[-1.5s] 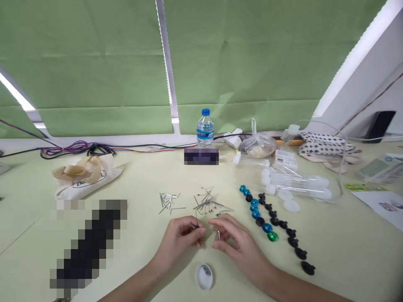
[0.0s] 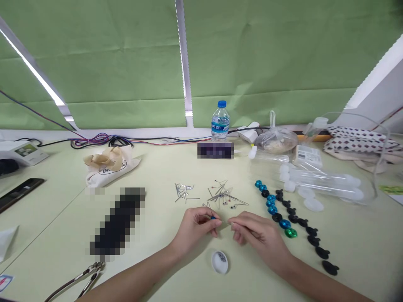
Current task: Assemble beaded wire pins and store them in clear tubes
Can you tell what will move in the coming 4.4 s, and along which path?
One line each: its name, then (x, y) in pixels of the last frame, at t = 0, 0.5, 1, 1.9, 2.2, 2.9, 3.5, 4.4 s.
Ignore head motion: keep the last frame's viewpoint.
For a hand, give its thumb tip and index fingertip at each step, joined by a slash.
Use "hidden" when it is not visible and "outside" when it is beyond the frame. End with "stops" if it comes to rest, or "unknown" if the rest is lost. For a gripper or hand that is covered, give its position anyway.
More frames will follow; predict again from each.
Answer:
right hand: (236, 226)/(227, 225) (238, 226)/(228, 225) (233, 227)/(227, 220) (229, 222)/(224, 231) (236, 233)/(226, 225) (234, 225)/(225, 230) (237, 222)/(230, 232) (240, 228)/(223, 221)

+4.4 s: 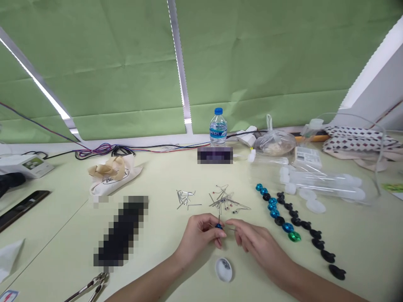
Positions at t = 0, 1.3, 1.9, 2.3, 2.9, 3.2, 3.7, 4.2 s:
blue bead with wire pin: (219, 226) (203, 207) (204, 208) (191, 195) (191, 196) (184, 192) (218, 229) (221, 239)
left hand: (227, 232)/(224, 231) (203, 203)/(207, 202) (208, 209)/(205, 208) (188, 190)/(194, 188) (190, 192)/(192, 190) (182, 186)/(189, 186) (222, 231)/(228, 233) (227, 242)/(233, 242)
right hand: (242, 233)/(225, 226) (292, 202)/(279, 204) (270, 204)/(264, 198) (269, 204)/(267, 196) (256, 237)/(232, 225) (260, 241)/(229, 228) (256, 234)/(239, 217) (246, 248)/(236, 246)

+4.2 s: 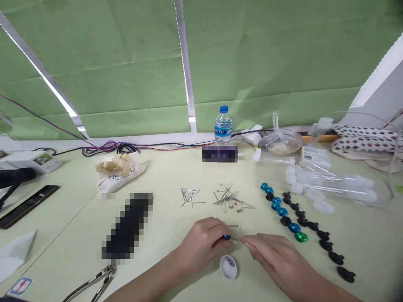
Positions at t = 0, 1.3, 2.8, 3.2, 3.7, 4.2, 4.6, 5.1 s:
blue bead with wire pin: (226, 237) (211, 209) (219, 223) (225, 228) (224, 228) (226, 230) (226, 233) (226, 235)
black round base with stem: (295, 206) (296, 207) hidden (241, 220) (237, 227) (235, 230) (233, 232) (233, 234)
left hand: (232, 240)/(239, 241) (212, 208)/(211, 205) (221, 228)/(219, 223) (224, 231)/(225, 225) (223, 229)/(222, 223) (224, 231)/(223, 226) (225, 238)/(223, 230) (226, 240)/(222, 232)
right hand: (252, 247)/(241, 245) (295, 201)/(308, 208) (237, 221)/(221, 220) (238, 223)/(224, 207) (238, 232)/(234, 230) (241, 238)/(232, 237) (239, 232)/(242, 240) (245, 234)/(233, 237)

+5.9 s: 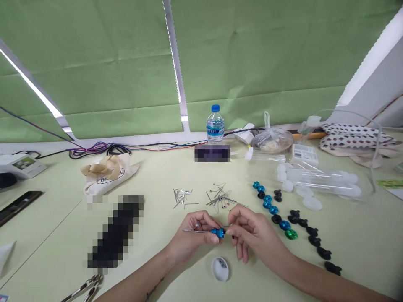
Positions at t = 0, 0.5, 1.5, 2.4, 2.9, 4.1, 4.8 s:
blue bead with wire pin: (219, 232) (214, 223) stops
black round base with stem: (226, 232) (224, 221) (224, 223) (222, 225) (223, 225) (224, 224) (225, 223)
left hand: (222, 242)/(216, 231) (214, 226)/(211, 221) (212, 225)/(210, 220) (211, 224)/(208, 220) (212, 225)/(210, 220) (213, 227)/(211, 221) (217, 229)/(213, 222)
right hand: (226, 226)/(231, 229) (226, 225)/(220, 222) (228, 220)/(228, 237) (226, 228)/(220, 226) (224, 228)/(221, 226) (226, 227)/(223, 224) (226, 230)/(220, 220)

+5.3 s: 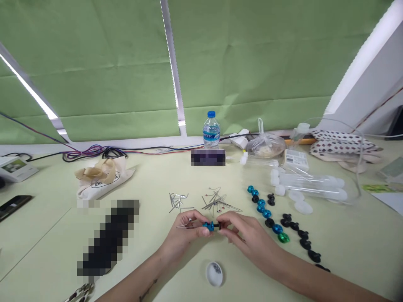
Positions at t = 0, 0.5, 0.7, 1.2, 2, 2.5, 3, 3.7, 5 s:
left hand: (210, 231)/(207, 225) (208, 227)/(206, 222) (206, 224)/(204, 220) stops
right hand: (221, 228)/(217, 226) (222, 231)/(214, 220) (223, 231)/(213, 217) (224, 231)/(213, 213) (223, 232)/(212, 214) (223, 234)/(212, 220) (223, 235)/(212, 217) stops

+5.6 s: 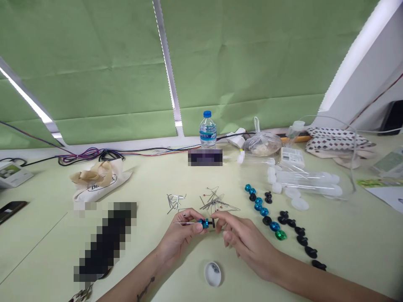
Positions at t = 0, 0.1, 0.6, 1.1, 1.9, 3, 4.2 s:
right hand: (223, 230)/(210, 215) (222, 229)/(211, 214) (222, 228)/(210, 215) (223, 226)/(210, 214) (222, 227)/(209, 214) (212, 157)/(215, 150) (219, 165)/(216, 159)

